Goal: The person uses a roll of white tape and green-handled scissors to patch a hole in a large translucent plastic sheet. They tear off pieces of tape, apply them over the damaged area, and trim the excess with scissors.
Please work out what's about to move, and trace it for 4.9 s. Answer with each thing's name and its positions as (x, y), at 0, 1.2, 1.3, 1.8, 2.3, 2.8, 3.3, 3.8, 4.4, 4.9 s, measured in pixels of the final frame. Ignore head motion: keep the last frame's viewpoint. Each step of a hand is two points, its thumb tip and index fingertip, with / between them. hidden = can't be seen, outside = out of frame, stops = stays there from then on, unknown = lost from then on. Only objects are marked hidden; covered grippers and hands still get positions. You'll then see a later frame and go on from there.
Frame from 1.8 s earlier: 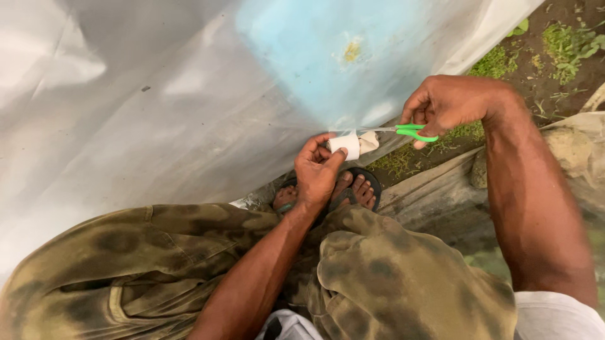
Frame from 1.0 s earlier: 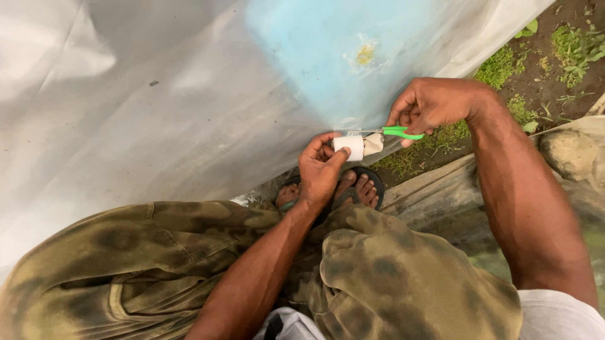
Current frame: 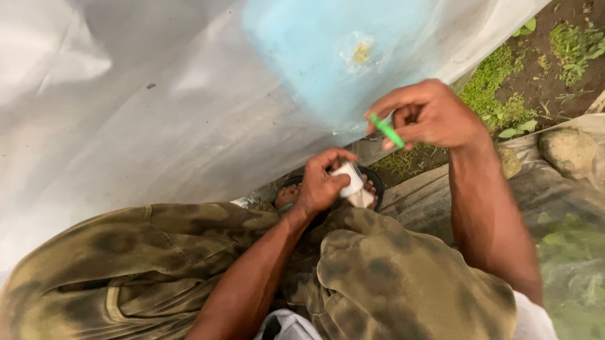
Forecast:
short white tape roll with paper stuffed in its core: (349, 179) (302, 159) (302, 158) (304, 156) (305, 155) (362, 102) (359, 97) (367, 99) (382, 110) (386, 120)
green-handled scissors: (383, 127) (375, 125) (364, 142) (379, 120) (392, 137) (400, 128) (409, 125) (420, 122) (412, 134) (414, 137)
left hand: (346, 179)/(355, 160) (308, 158)/(331, 107) (310, 158)/(332, 108) (308, 156)/(333, 106) (307, 154)/(332, 105) (365, 106)/(394, 24) (360, 97)/(383, 21) (366, 98)/(400, 42) (380, 113)/(393, 83) (407, 120)/(404, 111)
right hand: (382, 139)/(371, 119) (344, 114)/(361, 138) (353, 113)/(367, 137) (347, 110)/(362, 133) (396, 104)/(399, 119) (394, 109)/(393, 106) (379, 105)/(397, 65) (416, 106)/(424, 87) (394, 114)/(387, 116) (395, 120)/(392, 122)

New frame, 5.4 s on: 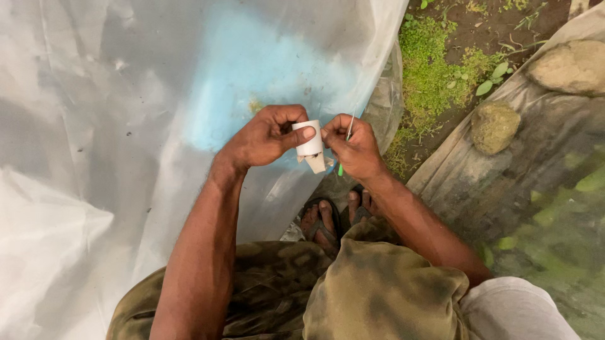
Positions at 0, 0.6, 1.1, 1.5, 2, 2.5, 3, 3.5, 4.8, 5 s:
short white tape roll with paper stuffed in its core: (308, 138) (304, 123) (304, 114) (307, 106) (307, 106) (306, 106) (304, 107) (302, 111) (297, 112) (297, 111)
green-handled scissors: (347, 144) (349, 118) (347, 109) (342, 108) (343, 109) (346, 101) (345, 102) (351, 100) (366, 137) (352, 152)
left hand: (316, 130)/(302, 141) (319, 117)/(302, 115) (307, 110)/(302, 96) (307, 108)/(303, 95) (307, 109)/(303, 99) (306, 108)/(302, 95) (305, 108)/(301, 96) (304, 109)/(303, 96) (299, 113)/(300, 106) (304, 114)/(297, 108)
right hand: (322, 131)/(325, 136) (327, 112)/(329, 118) (322, 106)/(327, 111) (320, 104)/(327, 112) (319, 107)/(335, 117) (320, 98)/(337, 113) (318, 106)/(340, 116) (324, 98)/(343, 111) (352, 138)/(354, 124) (344, 164)/(346, 146)

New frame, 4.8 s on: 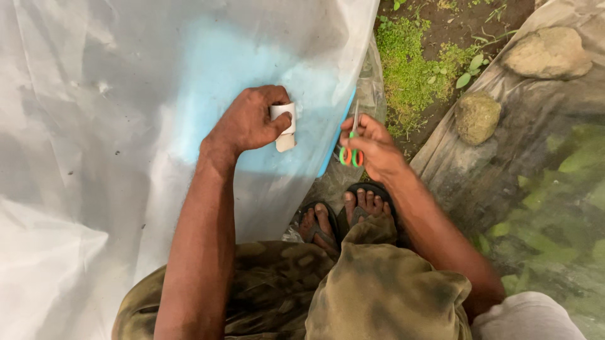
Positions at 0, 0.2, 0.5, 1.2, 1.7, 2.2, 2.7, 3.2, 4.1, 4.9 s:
short white tape roll with paper stuffed in its core: (283, 119) (283, 118) (284, 119) (281, 117) (281, 118) (281, 117) (280, 117) (279, 117) (275, 121) (258, 172)
green-handled scissors: (354, 138) (341, 154) (329, 160) (302, 164) (302, 161) (301, 156) (299, 152) (299, 146) (309, 123) (338, 134)
left hand: (284, 119)/(285, 113) (290, 121)/(282, 115) (288, 127)/(284, 115) (284, 122)/(280, 115) (283, 120)/(280, 115) (282, 120)/(281, 115) (282, 120)/(280, 112) (281, 119)/(280, 114) (274, 123)/(276, 118) (280, 157)/(298, 122)
right hand: (339, 139)/(340, 126) (334, 166)/(334, 148) (314, 175)/(312, 156) (304, 183)/(296, 169) (304, 177)/(296, 169) (304, 173)/(294, 164) (299, 169)/(292, 159) (299, 162)/(292, 154) (308, 138)/(302, 133) (332, 129)/(315, 105)

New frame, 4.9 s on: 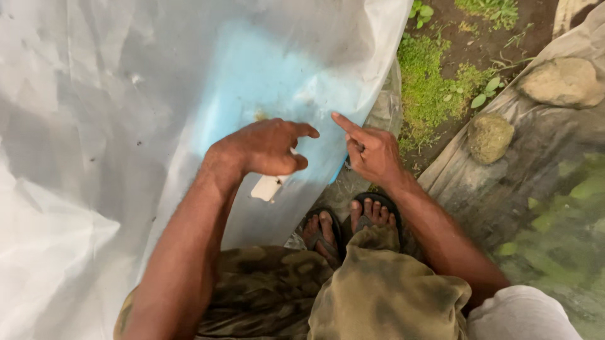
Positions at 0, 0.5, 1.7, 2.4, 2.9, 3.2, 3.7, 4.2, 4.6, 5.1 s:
short white tape roll with paper stuffed in its core: (276, 177) hidden (272, 179) (294, 166) (212, 157) (150, 118) (122, 78) (89, 15) outside outside
green-handled scissors: (355, 145) (341, 158) hidden (380, 155) (391, 146) (313, 93) outside outside outside hidden
left hand: (299, 164)/(319, 131) (277, 181)/(309, 135) (286, 173)/(312, 141) (304, 156)/(318, 131) (179, 136)/(187, 109) (99, 109)/(91, 73) (92, 55)/(61, 14) outside outside outside
right hand: (349, 140)/(337, 115) (337, 157)/(318, 127) (340, 145)/(317, 115) (367, 142)/(366, 133) (374, 128)/(372, 126) (304, 17)/outside outside outside outside (425, 69)/(419, 82)

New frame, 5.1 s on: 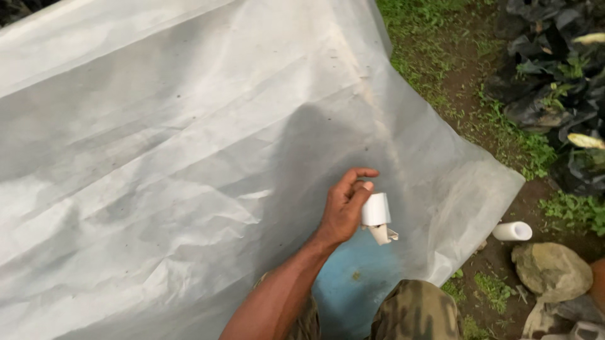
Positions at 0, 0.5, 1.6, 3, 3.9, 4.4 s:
short white tape roll with paper stuffed in its core: (375, 210) (361, 200) (374, 222) (359, 250) (429, 285) (417, 298)
green-handled scissors: hidden hidden hidden (492, 274) (554, 304) (511, 284)
long white tape roll: (512, 231) (512, 231) (512, 231) (501, 247) (502, 276) (464, 258)
blue plastic tray: (356, 276) (356, 276) (389, 285) (469, 271) stops
left hand: (370, 184)/(377, 175) (349, 175)/(362, 168) (370, 189)/(374, 188) (357, 220)/(356, 215) (444, 267)/(454, 256) (440, 278)/(430, 291)
right hand: (453, 304)/(447, 309) (415, 327)/(412, 331) outside (490, 261)/(516, 262) (541, 286)/(549, 289) (504, 265)/(497, 262)

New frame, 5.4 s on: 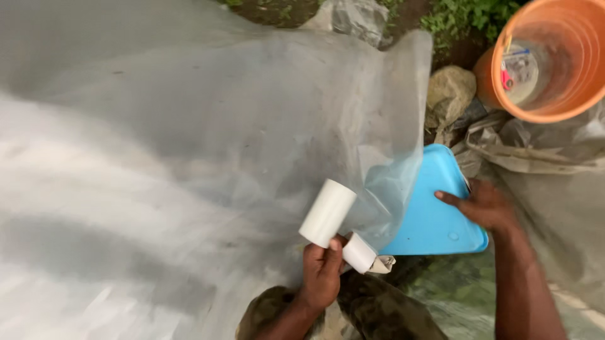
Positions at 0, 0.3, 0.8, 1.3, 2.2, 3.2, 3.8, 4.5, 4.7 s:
short white tape roll with paper stuffed in its core: (358, 253) (354, 329) outside outside hidden hidden hidden hidden hidden
green-handled scissors: (470, 191) (552, 275) hidden hidden hidden hidden hidden hidden hidden
long white tape roll: (327, 213) outside hidden hidden hidden hidden hidden hidden hidden
blue plastic tray: (423, 206) (485, 239) outside outside hidden hidden hidden hidden hidden
left hand: (335, 239)/(347, 252) (325, 314)/(339, 321) outside outside unknown
right hand: (438, 194)/(457, 188) (504, 268)/(549, 273) outside outside unknown

